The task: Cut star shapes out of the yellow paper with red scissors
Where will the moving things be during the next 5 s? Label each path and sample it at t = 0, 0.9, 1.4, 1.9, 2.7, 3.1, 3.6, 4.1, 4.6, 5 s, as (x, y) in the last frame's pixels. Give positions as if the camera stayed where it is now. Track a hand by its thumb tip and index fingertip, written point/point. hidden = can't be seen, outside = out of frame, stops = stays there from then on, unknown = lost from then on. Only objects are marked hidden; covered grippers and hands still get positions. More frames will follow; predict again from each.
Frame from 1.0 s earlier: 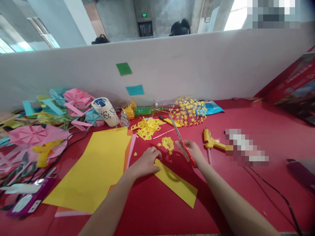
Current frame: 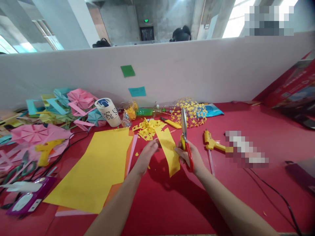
red-handled scissors: (186, 141) (171, 157) (169, 158) (168, 158) (169, 158) (169, 158) (169, 158) stops
yellow paper strip: (168, 151) (143, 148) (144, 151) (144, 152) (143, 151) (143, 151) (149, 151) (154, 151) (153, 151) (151, 150)
left hand: (158, 143)/(162, 144) (144, 138)/(144, 138) (148, 140)/(148, 138) (148, 140)/(148, 140) (149, 140)/(148, 140) (146, 138)/(148, 140) (148, 143)/(150, 145) (151, 143)/(149, 155) (150, 143)/(149, 153) (149, 142)/(151, 143)
right hand: (174, 147)/(179, 149) (165, 164)/(175, 165) (163, 165)/(174, 169) (162, 164)/(174, 170) (163, 165)/(175, 169) (163, 164)/(175, 168) (165, 161)/(173, 173) (161, 162)/(171, 172) (161, 165)/(172, 172) (161, 165)/(172, 171)

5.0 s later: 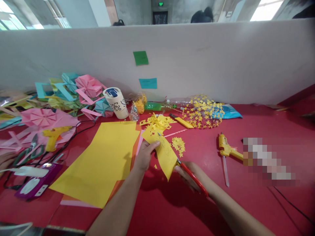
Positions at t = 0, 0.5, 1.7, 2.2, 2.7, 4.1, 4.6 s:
red-handled scissors: (181, 165) (181, 161) (182, 161) (184, 155) (184, 157) (180, 162) (180, 162)
yellow paper strip: (163, 151) (151, 158) (148, 155) (155, 147) (145, 133) (139, 139) (139, 139)
left hand: (160, 141)/(162, 143) (157, 138)/(157, 137) (157, 141)/(157, 144) (153, 136)/(154, 139) (160, 139)/(161, 143) (154, 137)/(156, 148) (154, 138)/(155, 149)
right hand: (172, 169)/(183, 177) (175, 172)/(189, 173) (177, 169)/(189, 176) (180, 156)/(186, 171) (182, 161)/(187, 174) (175, 167)/(184, 177) (174, 167)/(185, 177)

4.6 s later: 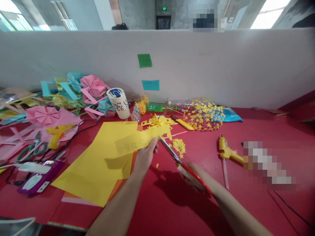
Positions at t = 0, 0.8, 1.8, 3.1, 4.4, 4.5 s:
yellow paper strip: (141, 139) (141, 156) (142, 148) (143, 159) (148, 128) (148, 128)
left hand: (156, 138)/(156, 149) (157, 140)/(160, 152) (159, 139)/(161, 153) (160, 142)/(164, 153) (153, 135)/(152, 143) (153, 135)/(152, 143)
right hand: (175, 168)/(186, 178) (176, 166)/(180, 178) (178, 165)/(184, 178) (173, 166)/(178, 181) (174, 169)/(183, 181) (173, 169)/(183, 181)

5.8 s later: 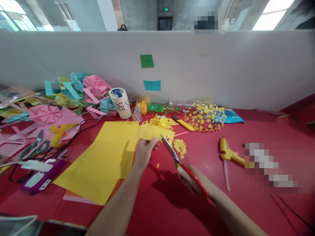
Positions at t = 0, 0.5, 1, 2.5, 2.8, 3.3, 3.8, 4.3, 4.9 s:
red-handled scissors: (179, 163) (179, 163) (179, 162) (179, 165) (179, 164) (179, 170) stops
yellow paper strip: (150, 132) (150, 134) (150, 135) (158, 132) (159, 134) (158, 136) (159, 137) (159, 137) (160, 140)
left hand: (157, 138)/(157, 143) (159, 139)/(160, 147) (161, 139)/(161, 147) (156, 137)/(153, 130) (155, 141)/(156, 131) (152, 146)/(156, 134) (152, 146)/(156, 134) (152, 147)/(156, 135) (151, 150)/(158, 139)
right hand: (176, 167)/(183, 178) (176, 168)/(184, 180) (176, 165)/(182, 179) (174, 169)/(186, 180) (176, 169)/(185, 180) (176, 178)/(187, 186) (176, 176)/(188, 184) (175, 177)/(188, 184) (177, 182)/(192, 186)

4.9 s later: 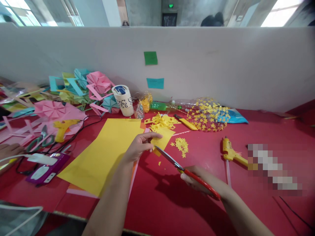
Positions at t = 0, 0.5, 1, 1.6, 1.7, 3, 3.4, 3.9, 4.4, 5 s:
red-handled scissors: (181, 168) (181, 169) (181, 163) (179, 162) (179, 162) (182, 161) (187, 156) (195, 153) (210, 139) (204, 145)
yellow paper strip: (163, 138) (164, 138) (162, 132) (163, 133) (163, 132) (160, 124) (159, 123) (159, 128) (181, 154) (178, 152)
left hand: (154, 147)/(161, 137) (154, 149)/(161, 139) (160, 139)/(160, 127) (162, 139)/(160, 127) (162, 139)/(160, 127) (155, 135)/(156, 130) (159, 137)/(161, 133) (157, 133)/(158, 129) (177, 159)/(176, 161) (180, 147)/(181, 147)
right hand: (179, 180)/(193, 184) (180, 181)/(195, 184) (179, 168)/(185, 180) (177, 166)/(182, 180) (177, 165)/(182, 180) (176, 166)/(186, 176) (181, 160)/(190, 170) (185, 155)/(192, 165) (192, 146)/(195, 148) (186, 150)/(190, 157)

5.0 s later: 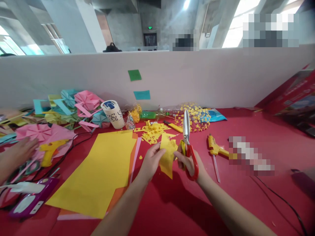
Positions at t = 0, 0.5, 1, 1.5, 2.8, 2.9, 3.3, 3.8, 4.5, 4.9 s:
red-handled scissors: (188, 144) (175, 157) (177, 151) (188, 144) (180, 143) (182, 142) (187, 143) (194, 145) (176, 157) (170, 166)
yellow paper strip: (167, 155) (148, 155) (159, 150) (162, 153) (166, 153) (166, 152) (168, 149) (170, 148) (150, 142) (146, 141)
left hand: (167, 149)/(169, 149) (151, 143)/(150, 139) (161, 149)/(162, 142) (165, 155)/(166, 147) (165, 153)/(166, 149) (166, 153)/(167, 150) (165, 152)/(165, 150) (164, 154)/(163, 147) (146, 141)/(143, 139) (143, 141)/(140, 140)
right hand: (173, 151)/(178, 157) (171, 171)/(178, 172) (167, 161)/(174, 159) (172, 155)/(179, 152) (168, 150)/(175, 151) (169, 150)/(176, 150) (170, 148)/(177, 150) (171, 149)/(175, 147) (169, 168)/(176, 169) (168, 171)/(174, 184)

